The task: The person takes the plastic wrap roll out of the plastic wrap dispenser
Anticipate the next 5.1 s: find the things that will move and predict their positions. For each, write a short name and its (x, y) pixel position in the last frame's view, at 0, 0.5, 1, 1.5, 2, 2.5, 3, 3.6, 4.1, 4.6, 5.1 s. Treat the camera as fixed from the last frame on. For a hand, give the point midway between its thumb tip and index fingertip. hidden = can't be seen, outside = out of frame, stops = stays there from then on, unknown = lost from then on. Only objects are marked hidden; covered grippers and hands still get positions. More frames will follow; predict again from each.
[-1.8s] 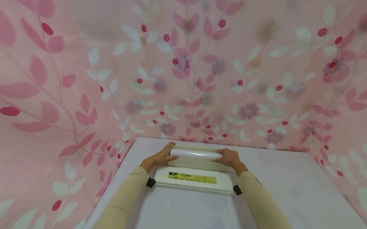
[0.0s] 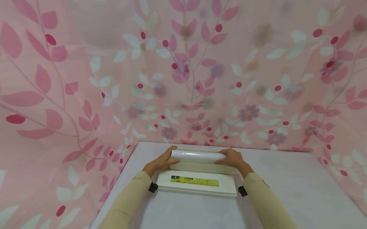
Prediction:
white plastic wrap roll: (200, 156) (201, 153) (202, 151) (204, 150) (210, 147) (217, 146) (224, 144) (232, 143) (243, 143) (250, 147) (255, 152)
right hand: (215, 159) (216, 156) (218, 154) (219, 153) (226, 152) (232, 151) (241, 150) (249, 150) (259, 153) (265, 161) (272, 167)

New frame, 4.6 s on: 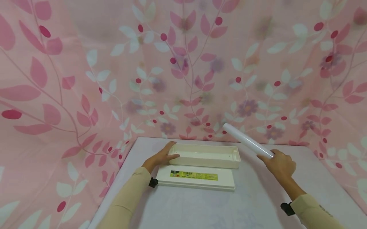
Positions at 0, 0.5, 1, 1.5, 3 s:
white plastic wrap roll: (249, 142) (254, 147) (253, 153) (254, 158) (252, 167)
right hand: (264, 155) (269, 162) (269, 168) (268, 173) (261, 179)

